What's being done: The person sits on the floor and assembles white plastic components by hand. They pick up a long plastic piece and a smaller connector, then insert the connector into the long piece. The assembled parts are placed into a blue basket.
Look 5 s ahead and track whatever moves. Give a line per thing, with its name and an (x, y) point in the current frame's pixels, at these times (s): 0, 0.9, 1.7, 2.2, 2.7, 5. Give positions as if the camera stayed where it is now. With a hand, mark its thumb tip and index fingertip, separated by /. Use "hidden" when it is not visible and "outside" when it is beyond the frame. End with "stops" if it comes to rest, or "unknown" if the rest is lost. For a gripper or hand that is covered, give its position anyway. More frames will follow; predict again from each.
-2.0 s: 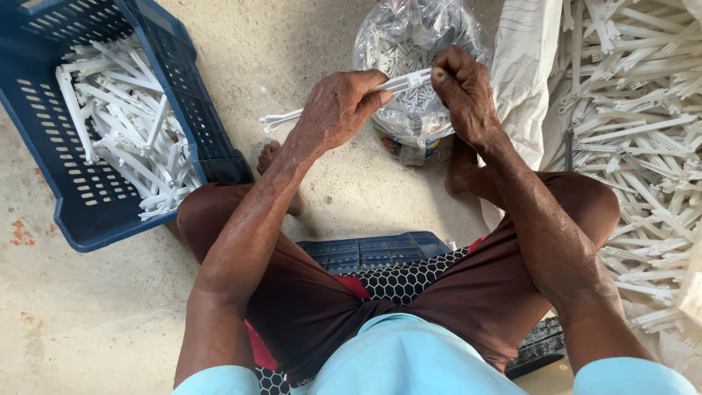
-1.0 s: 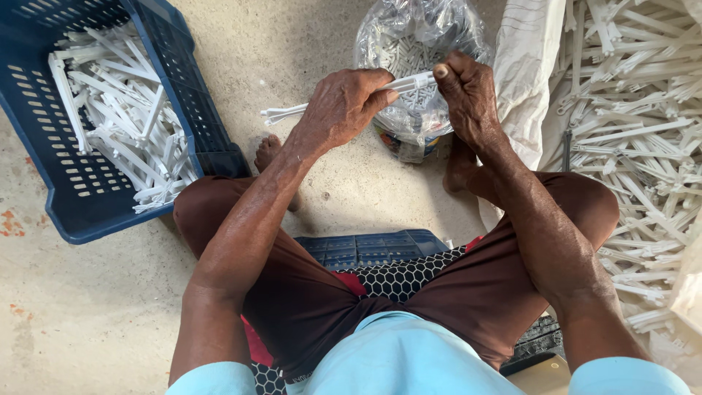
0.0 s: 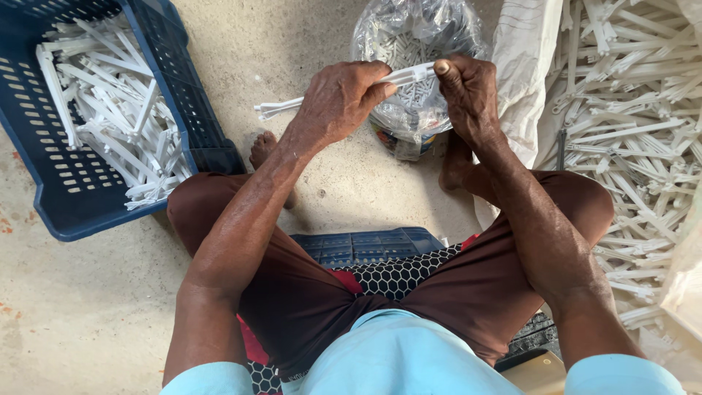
left hand: (394, 91)/(383, 94) (394, 95)/(381, 100) (392, 91)/(382, 85) (391, 86)/(381, 83) (391, 86)/(381, 79) outside
right hand: (440, 64)/(441, 84) (437, 63)/(443, 78) (439, 60)/(439, 92) (437, 61)/(439, 81) (437, 55)/(435, 87) (535, 154)/(542, 167)

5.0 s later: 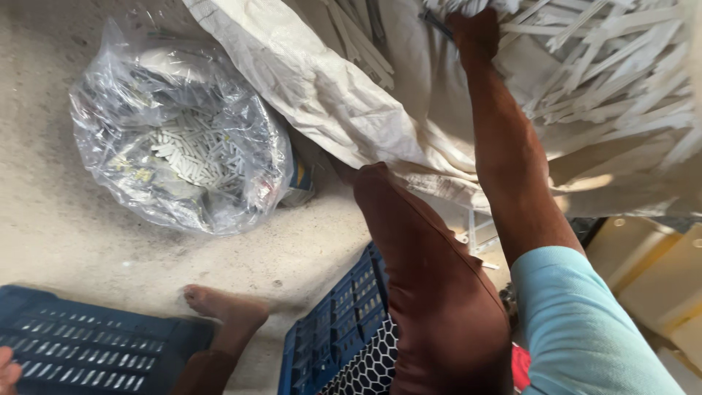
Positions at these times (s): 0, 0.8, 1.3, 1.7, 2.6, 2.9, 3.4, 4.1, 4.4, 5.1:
long white plastic piece: hidden (491, 69) (518, 129) (348, 308) (77, 358) (69, 352) (93, 360) hidden hidden hidden
bunch of long white plastic pieces: hidden hidden hidden hidden hidden hidden (487, 86) (219, 380) (209, 349) (225, 340)
handful of small white connectors: hidden hidden hidden hidden hidden hidden hidden hidden (270, 297) (263, 264)
left hand: (19, 351)/(0, 339) (59, 368)/(40, 352) (150, 381)/(117, 333) (406, 338)/(416, 286) (95, 351)/(122, 342) (89, 345)/(118, 341) (113, 359)/(139, 352) outside (230, 371)/(223, 331) (239, 347)/(234, 303)
right hand: (455, 19)/(479, 18) (472, 118)/(468, 119) (489, 206)/(490, 200) (467, 276)/(454, 260) (492, 37)/(492, 56) (485, 40)/(485, 55) (464, 140)/(451, 150) (295, 368)/(307, 320) (217, 298)/(237, 292) (208, 307)/(225, 298)

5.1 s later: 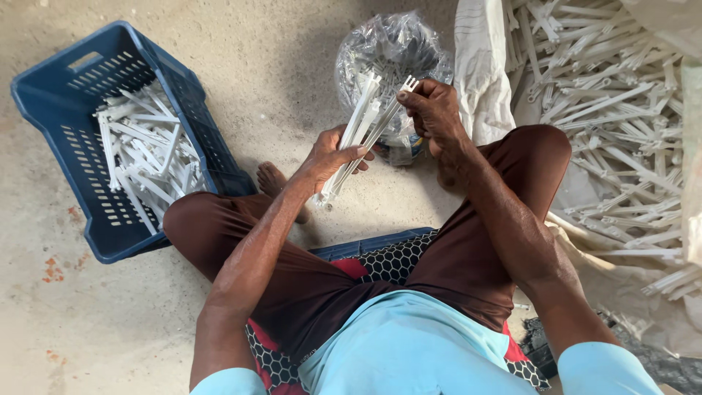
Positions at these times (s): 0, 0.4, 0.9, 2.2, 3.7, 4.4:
bunch of long white plastic pieces: (354, 139) (329, 122) (331, 120) (333, 139) (341, 141) (337, 143)
handful of small white connectors: (436, 106) (434, 102) (440, 105) (410, 106) (413, 112) hidden
left hand: (363, 147)/(364, 135) (339, 130)/(337, 119) (338, 127)/(338, 120) (340, 146)/(338, 136) (339, 151)/(337, 144) (342, 152)/(338, 143)
right hand: (399, 95)/(406, 102) (428, 93)/(432, 78) (439, 92)/(432, 84) (412, 102)/(411, 97) (418, 91)/(417, 114) (426, 103)/(430, 112)

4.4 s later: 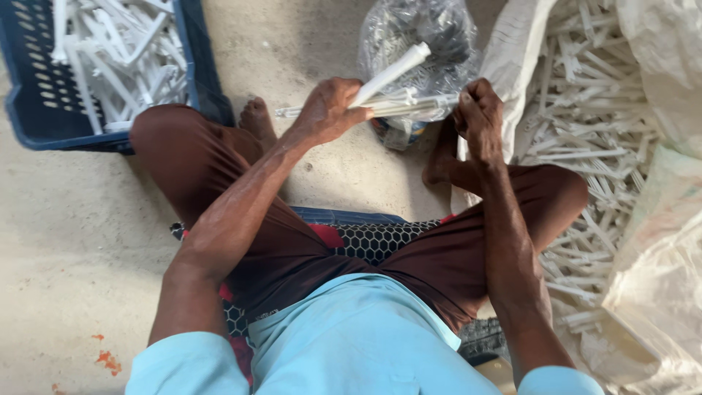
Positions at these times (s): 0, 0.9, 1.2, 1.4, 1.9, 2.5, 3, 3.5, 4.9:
bunch of long white plastic pieces: (364, 104) (370, 109) (375, 109) (378, 107) (379, 107) (378, 105) (378, 106) (374, 107) hidden
right hand: (468, 100)/(466, 111) (473, 102)/(464, 119) (471, 107)/(468, 122) (473, 100)/(467, 125) (474, 97)/(467, 122) (472, 99)/(467, 119) (471, 104)/(470, 132) (466, 99)/(467, 119) (464, 108)/(466, 109)

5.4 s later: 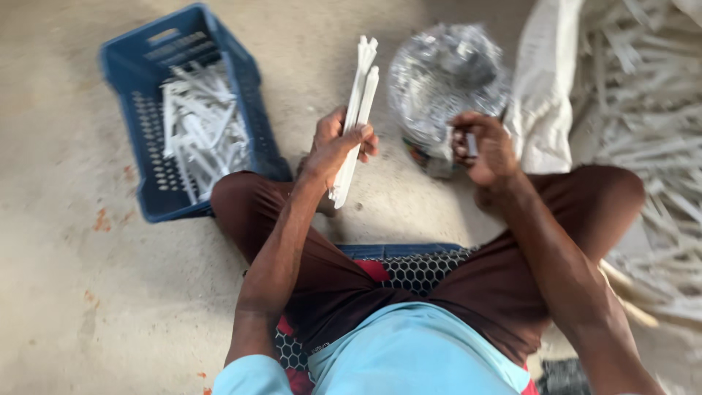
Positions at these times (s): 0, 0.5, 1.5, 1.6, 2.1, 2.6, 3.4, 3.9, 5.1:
bunch of long white plastic pieces: (354, 123) (390, 150) (366, 130) (374, 130) (379, 132) (374, 137) (383, 142) stops
handful of small white connectors: (469, 144) (465, 146) (456, 151) (467, 135) (471, 131) (472, 126) (449, 124) (448, 127) hidden
left hand: (368, 126)/(365, 119) (392, 158)/(402, 164) (385, 132)/(382, 119) (389, 135)/(386, 124) (396, 140)/(390, 133) (393, 140)/(389, 137) (393, 142)/(392, 138) (394, 144)/(391, 141) (398, 148)/(392, 149)
right hand: (466, 116)/(456, 121) (415, 171)/(416, 178) (455, 144)/(453, 129) (464, 131)/(464, 117) (475, 119)/(467, 113) (475, 109)/(469, 104) (453, 126)/(456, 120) (450, 127)/(451, 123) (449, 122)/(451, 139)

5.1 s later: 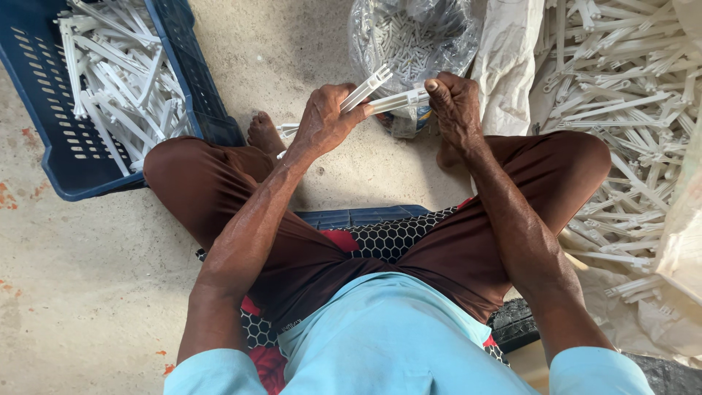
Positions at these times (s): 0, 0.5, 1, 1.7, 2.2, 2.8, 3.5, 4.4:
bunch of long white plastic pieces: (353, 104) (353, 106) (352, 107) (348, 104) (348, 104) (347, 105) (347, 105) (318, 94)
left hand: (373, 109)/(366, 110) (372, 110)/(366, 110) (375, 110)/(367, 110) (371, 108)/(365, 106) (371, 109)/(365, 106) (369, 107)/(362, 104) (369, 105)/(361, 100) (336, 86)/(325, 82)

